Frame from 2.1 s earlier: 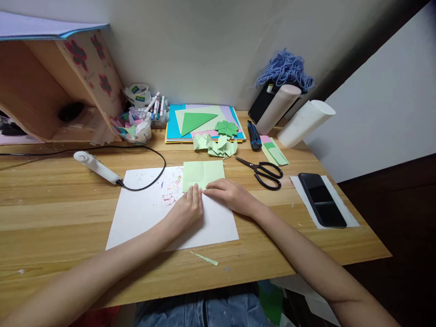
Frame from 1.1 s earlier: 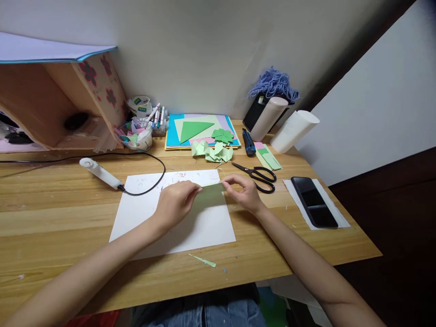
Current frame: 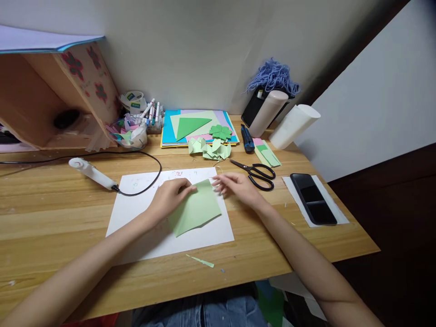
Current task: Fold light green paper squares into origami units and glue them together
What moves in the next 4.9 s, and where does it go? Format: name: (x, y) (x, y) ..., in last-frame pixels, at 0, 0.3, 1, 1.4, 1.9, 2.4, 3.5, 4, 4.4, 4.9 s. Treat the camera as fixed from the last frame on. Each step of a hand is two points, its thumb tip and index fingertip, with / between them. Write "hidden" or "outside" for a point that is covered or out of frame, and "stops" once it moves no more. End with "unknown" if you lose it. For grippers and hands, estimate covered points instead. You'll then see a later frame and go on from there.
light green origami paper: (193, 208) (187, 199) (181, 192) (183, 193) (184, 195) (183, 195) (188, 204) (197, 201) stops
black scissors: (255, 174) (252, 173) (224, 184) (219, 198) (217, 200) (217, 200) (249, 178) stops
left hand: (195, 187)/(188, 195) (186, 174)/(179, 185) (179, 166)/(176, 176) (182, 168)/(178, 178) (184, 171)/(179, 182) (183, 170)/(179, 180) (190, 183)/(185, 191) (194, 187)/(194, 181) (193, 191)/(195, 186) (194, 190)/(196, 187)
right hand: (222, 178)/(216, 181) (256, 179)/(253, 171) (232, 173)/(215, 187) (223, 190)/(213, 215) (216, 194)/(213, 211) (209, 198)/(213, 207) (252, 179)/(257, 176) (209, 183)/(207, 183) (212, 189)/(201, 185) (208, 197)/(197, 193)

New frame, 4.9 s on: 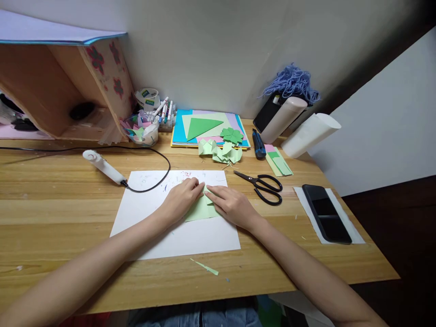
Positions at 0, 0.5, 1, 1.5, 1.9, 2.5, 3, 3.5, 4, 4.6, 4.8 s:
left hand: (203, 192)/(204, 188) (202, 193)/(204, 189) (211, 204)/(207, 187) (213, 209)/(205, 188) (205, 201)/(206, 195) (201, 194)/(189, 187) (194, 186)/(193, 185) (196, 194)/(204, 188) stops
right hand: (217, 201)/(205, 195) (217, 201)/(206, 195) (214, 204)/(205, 194) (222, 204)/(226, 207) (221, 200)/(216, 197) (218, 202)/(207, 196) (216, 203)/(206, 196) stops

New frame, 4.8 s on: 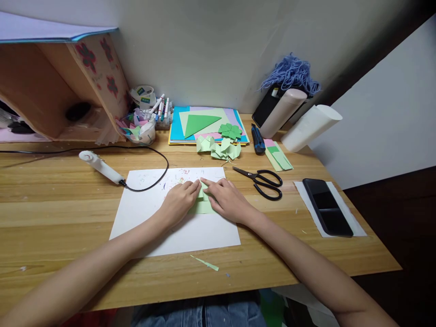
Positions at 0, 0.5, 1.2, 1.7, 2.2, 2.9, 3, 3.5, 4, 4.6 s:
light green origami paper: (202, 199) (202, 199) (201, 199) (201, 199) (201, 199) (203, 192) (203, 191) (202, 192) (201, 188) (201, 188)
left hand: (193, 194)/(202, 186) (192, 194)/(202, 186) (184, 202)/(197, 196) (186, 204)/(197, 199) (192, 208)/(187, 211) (194, 194)/(196, 194) (190, 195)/(197, 191) (191, 202)/(198, 200) (194, 195)/(188, 200) (192, 193)/(184, 200)
right hand: (211, 198)/(203, 191) (210, 199)/(201, 185) (207, 195)/(200, 183) (204, 195)/(200, 184) (202, 199)/(199, 183) (214, 190)/(210, 190) (216, 195)/(210, 194) (214, 201)/(209, 202) (210, 191)/(215, 193) (210, 190)/(216, 192)

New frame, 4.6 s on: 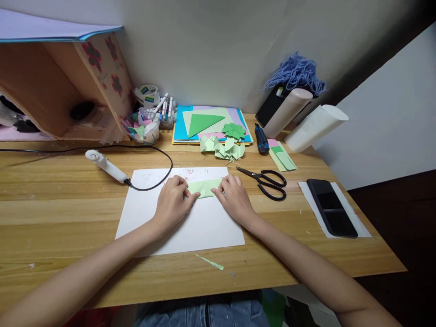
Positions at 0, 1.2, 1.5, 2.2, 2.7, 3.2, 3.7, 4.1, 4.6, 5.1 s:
light green origami paper: (205, 188) (208, 188) (208, 188) (210, 196) (205, 200) (205, 203) (204, 209) (206, 209) (203, 205) (205, 212)
left hand: (197, 193)/(188, 200) (196, 197)/(210, 187) (192, 198)/(208, 187) (201, 193)/(206, 194) (205, 195)/(206, 194) (206, 195)/(205, 198) (208, 201)/(205, 205) (208, 203)/(207, 206) (205, 191)/(204, 199) (207, 200)/(204, 202)
right hand: (214, 189)/(220, 192) (226, 197)/(224, 202) unknown

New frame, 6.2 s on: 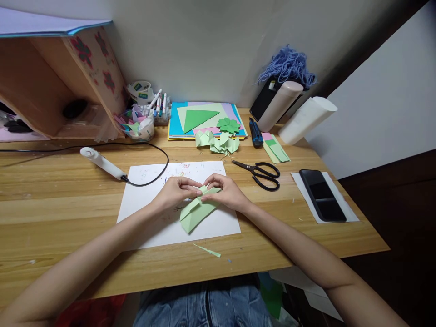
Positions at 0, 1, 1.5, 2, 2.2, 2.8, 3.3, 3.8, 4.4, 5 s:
light green origami paper: (200, 207) (206, 199) (206, 200) (206, 201) (206, 200) (207, 196) (207, 194) (206, 191) (206, 198) (207, 198)
left hand: (203, 193)/(202, 188) (204, 195)/(197, 185) (203, 194)/(197, 183) (200, 187)/(197, 179) (201, 187)/(197, 177) (201, 186)/(197, 171) (199, 184)/(201, 173) (196, 187)/(201, 181) (201, 188)/(201, 192) (203, 191)/(201, 193)
right hand: (204, 201)/(206, 187) (206, 187)/(210, 187) (206, 190)/(208, 188) (206, 190)/(208, 188) (206, 190)/(208, 186) (208, 188)/(208, 181) (211, 183)/(212, 182) (211, 185)/(212, 180) (206, 192)/(205, 192) (206, 189)/(206, 191)

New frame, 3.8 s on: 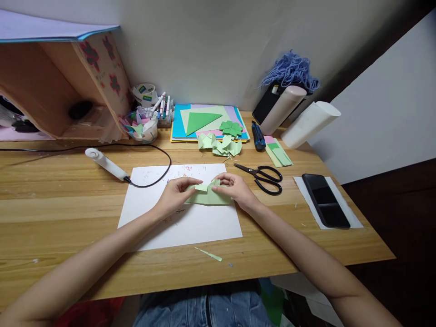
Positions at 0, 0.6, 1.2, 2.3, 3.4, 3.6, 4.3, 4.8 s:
light green origami paper: (208, 193) (208, 201) (209, 200) (211, 203) (207, 204) (207, 203) (204, 198) (205, 207)
left hand: (198, 189)/(203, 184) (203, 191)/(203, 194) (205, 194)/(203, 196) (204, 194)/(202, 199) (203, 196)/(204, 193) (203, 194)/(202, 189) (203, 190)/(203, 192) (206, 198)/(206, 200)
right hand: (213, 188)/(214, 183) (208, 195)/(207, 194) (208, 192)/(208, 193) (208, 192)/(209, 194) (209, 197)/(209, 196) (211, 195)/(209, 195) (215, 185)/(212, 192) (212, 202)/(211, 200)

